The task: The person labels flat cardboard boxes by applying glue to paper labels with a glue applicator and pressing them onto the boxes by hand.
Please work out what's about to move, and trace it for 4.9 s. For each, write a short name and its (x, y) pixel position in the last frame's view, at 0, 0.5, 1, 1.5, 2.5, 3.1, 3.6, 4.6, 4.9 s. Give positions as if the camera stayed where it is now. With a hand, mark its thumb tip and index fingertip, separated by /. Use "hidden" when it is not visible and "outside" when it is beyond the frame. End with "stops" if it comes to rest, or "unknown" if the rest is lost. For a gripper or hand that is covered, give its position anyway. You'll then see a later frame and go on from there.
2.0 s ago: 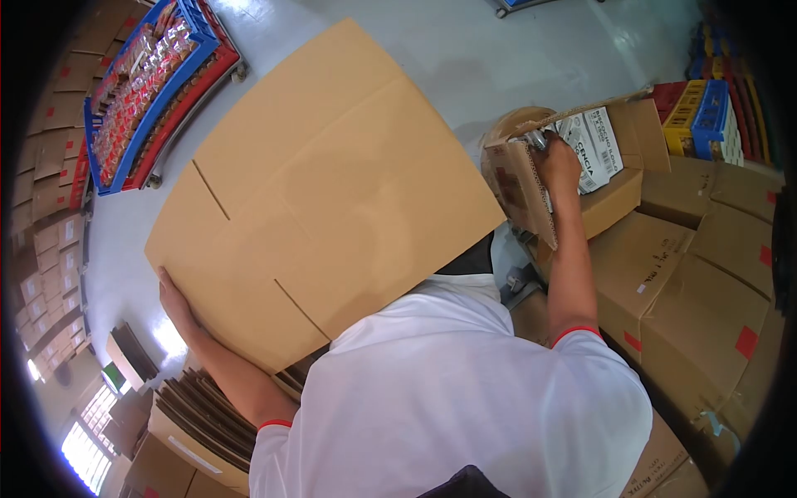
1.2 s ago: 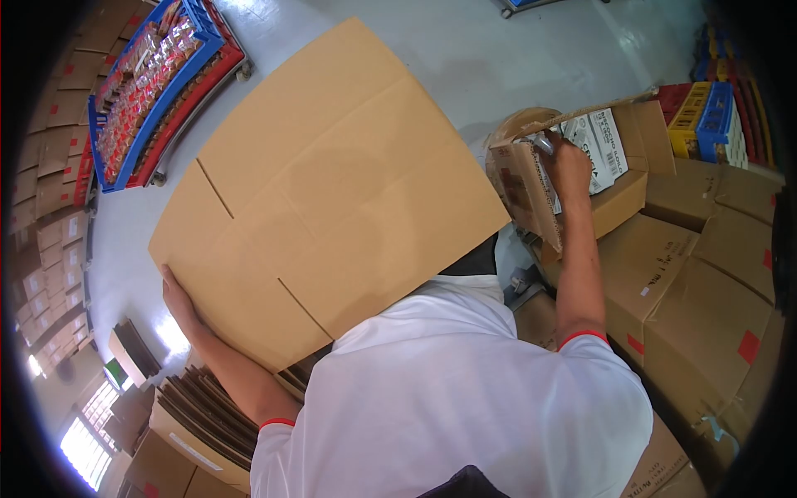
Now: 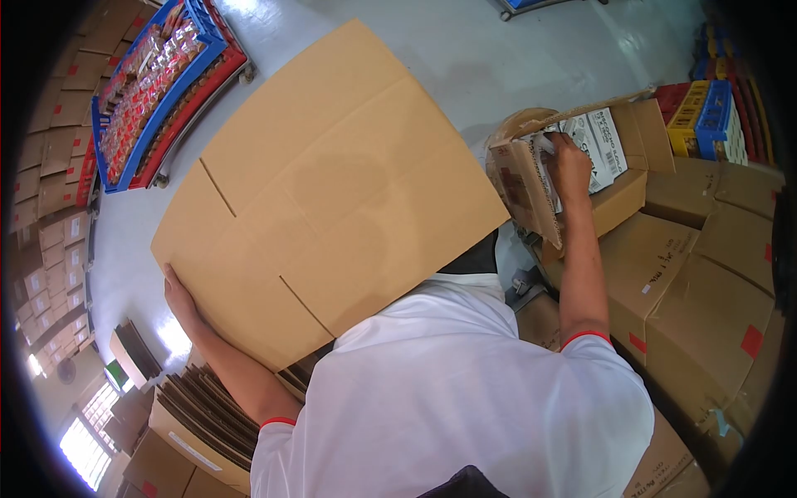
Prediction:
clear glue applicator pen: (544, 144) (541, 146) (547, 146) (547, 141) (546, 144) (548, 148) (650, 155) (483, 144) (477, 155)
white printed biscuit label: hidden hidden hidden hidden hidden hidden (545, 142) (429, 208) (429, 197)
left hand: (165, 263)/(174, 264) (166, 263)/(175, 264) (165, 263)/(175, 265) (165, 264)/(176, 266) (164, 264)/(176, 267) (165, 263)/(170, 268) (342, 176)/(305, 102) (418, 152)/(433, 165) (413, 152)/(430, 166)
right hand: (552, 153)/(550, 139) (548, 156)/(545, 137) (545, 149)/(549, 128) (545, 150)/(555, 131) (541, 153)/(543, 133) (551, 154)/(550, 139) (592, 132)/(593, 121) (461, 143)/(456, 123) (452, 138)/(419, 96)

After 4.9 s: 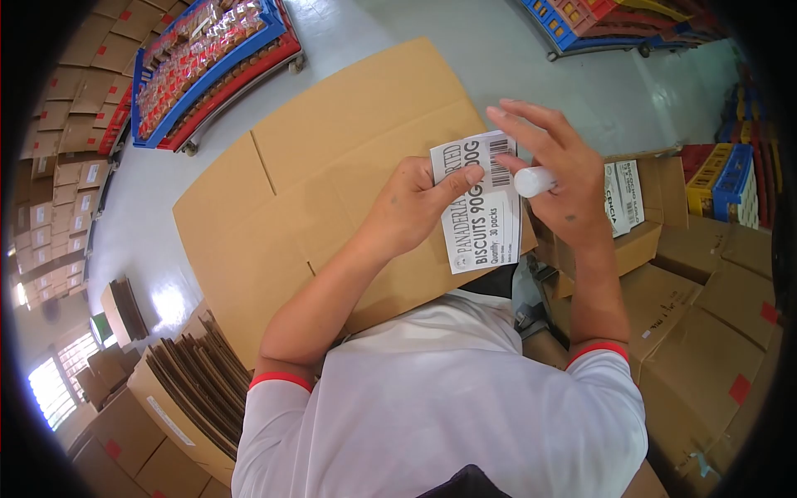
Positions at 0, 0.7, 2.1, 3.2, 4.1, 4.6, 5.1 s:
clear glue applicator pen: (534, 182) (599, 145) (667, 238) (669, 213) (388, 117) (398, 109) (335, 188)
white printed biscuit label: (481, 212) (490, 170) (540, 182) (396, 184) (367, 181) (363, 179) (359, 173)
white printed biscuit label: (473, 156) (507, 108) (575, 241) (627, 195) (569, 208) (569, 208) hidden
left hand: (477, 168)/(485, 184) (478, 176)/(490, 180) (531, 202)/(553, 172) (411, 191)/(411, 159) (326, 217)/(353, 203) (415, 246)/(404, 195) (429, 249)/(408, 203)
right hand: (513, 163)/(499, 121) (539, 133)/(546, 130) (612, 232)/(613, 222) (643, 207)/(646, 210) (441, 74)/(384, 107) (391, 104)/(392, 97) (326, 211)/(322, 197)

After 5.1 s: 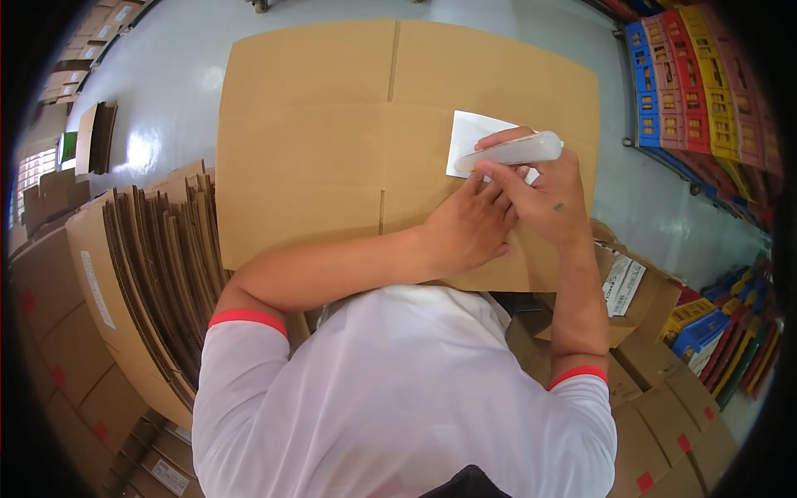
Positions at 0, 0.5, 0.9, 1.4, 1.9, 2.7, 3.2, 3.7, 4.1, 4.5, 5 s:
clear glue applicator pen: (511, 152) (501, 94) (506, 134) (510, 92) (607, 142) (599, 192) (537, 160) (555, 168) (614, 199) (610, 203) (578, 148)
white printed biscuit label: (488, 141) (485, 146) (484, 142) (488, 144) (510, 154) (514, 154) (504, 152) (509, 154) (517, 158) (508, 149) (492, 52)
left hand: (508, 247)/(514, 198) (511, 246)/(524, 191) (506, 246)/(515, 198) (514, 233)/(526, 182) (519, 231)/(539, 178) (504, 188)/(514, 158) (478, 149)/(486, 135) (478, 154)/(485, 136) (479, 154)/(488, 140) (518, 195)/(532, 163) (480, 41)/(461, 14)
right hand: (484, 164)/(488, 148) (473, 109)/(482, 105) (470, 155)/(475, 142) (482, 100)/(488, 94) (592, 134)/(594, 133) (579, 188)/(581, 184) (507, 163)/(511, 149) (528, 170)/(531, 168) (595, 191)/(596, 188) (585, 191)/(590, 187) (558, 122)/(554, 119)

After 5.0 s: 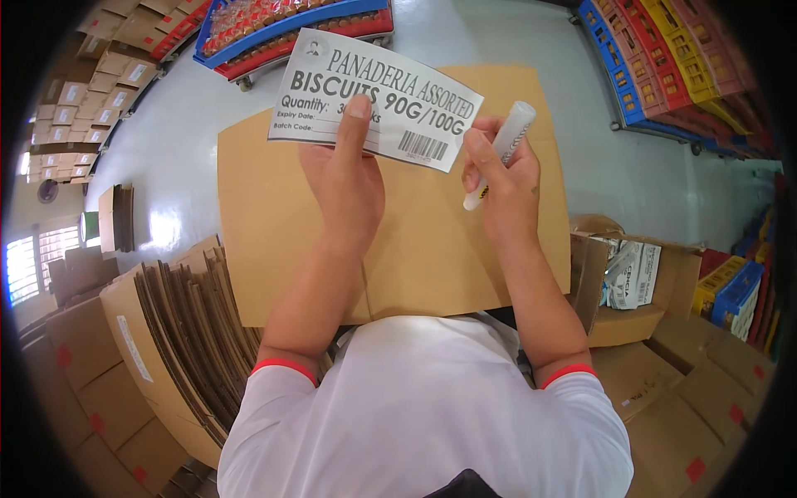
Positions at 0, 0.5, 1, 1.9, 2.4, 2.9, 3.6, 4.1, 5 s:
flat brown cardboard box: (394, 199) (394, 199) (394, 199) (394, 199) (394, 199) (394, 199) (394, 199) (394, 199) (403, 178)
clear glue applicator pen: (501, 152) (559, 152) (541, 166) (544, 145) (416, 175) (515, 162) (543, 182) (579, 193) (575, 190)
white printed biscuit label: (377, 102) (446, 139) (473, 179) (472, 180) (487, 174) (468, 182) (477, 177) (475, 181) (470, 180)
left hand: (359, 100)/(347, 80) (383, 137)/(387, 121) (420, 190)/(406, 184) (421, 195)/(429, 152) (384, 155)/(382, 117) (414, 177)/(413, 140) (443, 202)/(434, 136) (525, 273)/(557, 220) (243, 140)/(223, 130)
right hand: (467, 135)/(473, 132) (523, 148)/(528, 152) (526, 173)/(535, 170) (544, 160)/(556, 137) (424, 186)/(433, 178) (513, 176)/(523, 161) (548, 167)/(551, 161) (593, 177)/(588, 157) (587, 170)/(576, 150)

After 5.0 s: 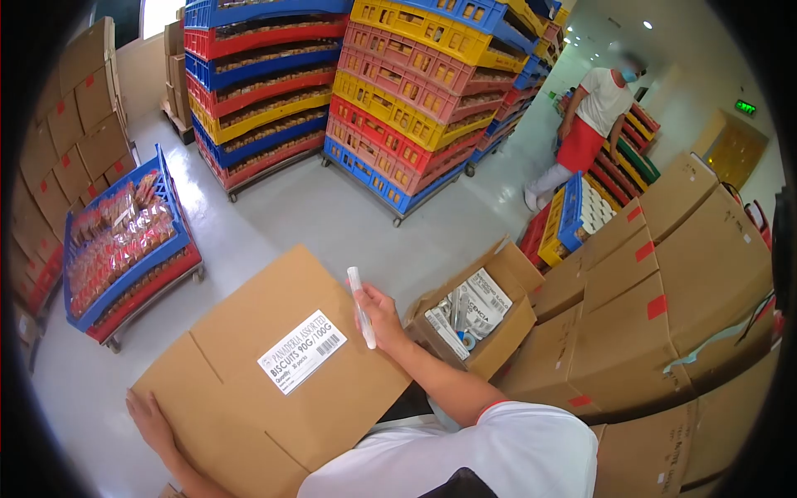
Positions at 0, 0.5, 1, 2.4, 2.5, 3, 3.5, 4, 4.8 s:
flat brown cardboard box: (268, 377) (267, 376) (268, 377) (267, 377) (267, 378) (251, 376) (246, 359) (98, 392) hidden
flat brown cardboard box: hidden hidden hidden hidden hidden hidden hidden (286, 394) (246, 417)
clear glue applicator pen: (361, 308) (360, 307) (355, 310) (357, 313) (354, 313) (363, 308) (396, 277) (347, 306) (327, 331)
white printed biscuit label: (301, 352) (301, 352) (301, 352) (301, 352) (301, 352) (301, 345) (320, 323) (78, 261) hidden
left hand: (147, 395)/(128, 391) (145, 397)/(128, 391) (145, 399)/(128, 392) (146, 421)/(146, 428) (147, 431)/(154, 449) (123, 437)/(130, 444) (134, 451)/(110, 424) unknown
right hand: (357, 291)/(346, 284) (354, 291)/(343, 283) (347, 297)/(339, 291) (350, 299)/(345, 292) (347, 301)/(343, 295) (355, 296)/(347, 283) (393, 258)/(380, 249) (346, 290)/(327, 286) (317, 313)/(307, 308)

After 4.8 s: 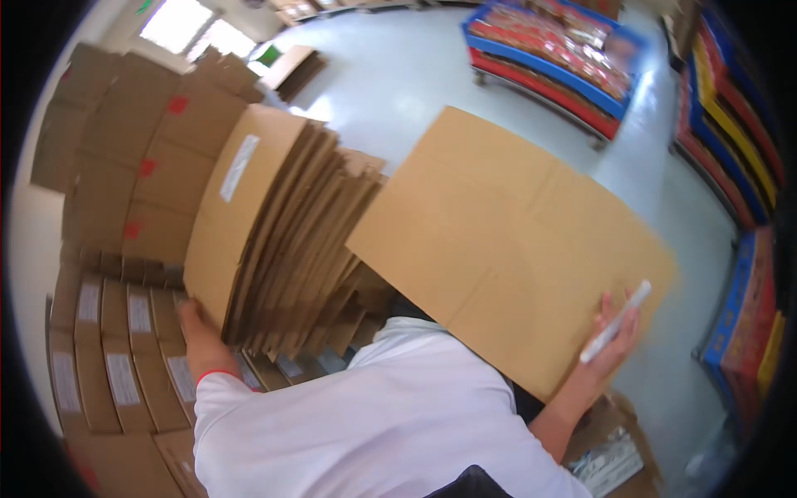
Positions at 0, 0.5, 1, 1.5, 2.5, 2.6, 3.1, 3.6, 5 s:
flat brown cardboard box: (239, 218) (248, 184) (248, 184) (248, 184) (248, 184) (248, 184) (248, 184) hidden hidden
flat brown cardboard box: (504, 243) (538, 264) (562, 278) (569, 283) (533, 238) (531, 236) (537, 260) (556, 290) (581, 302)
clear glue applicator pen: (615, 322) (600, 316) (629, 349) (642, 384) (646, 343) (645, 342) (665, 381) (625, 462) (694, 452)
white printed biscuit label: (608, 466) (608, 466) (608, 466) (608, 466) (608, 466) (608, 466) (608, 466) (616, 462) (655, 390)
left hand: (195, 291)/(185, 303) (518, 125)/(525, 98) (600, 174)/(590, 167) (440, 94)/(435, 82) (436, 155)/(428, 144) (438, 157)/(430, 139) (589, 167)/(566, 159) (608, 178)/(573, 169) (681, 359)/(727, 329)
right hand: (636, 310)/(634, 292) (610, 303)/(615, 289) (637, 337)/(644, 329) (658, 370)/(663, 363) (659, 329)/(658, 323) (658, 331)/(657, 324) (679, 362)/(684, 356) (619, 456)/(618, 465) (681, 426)/(686, 430)

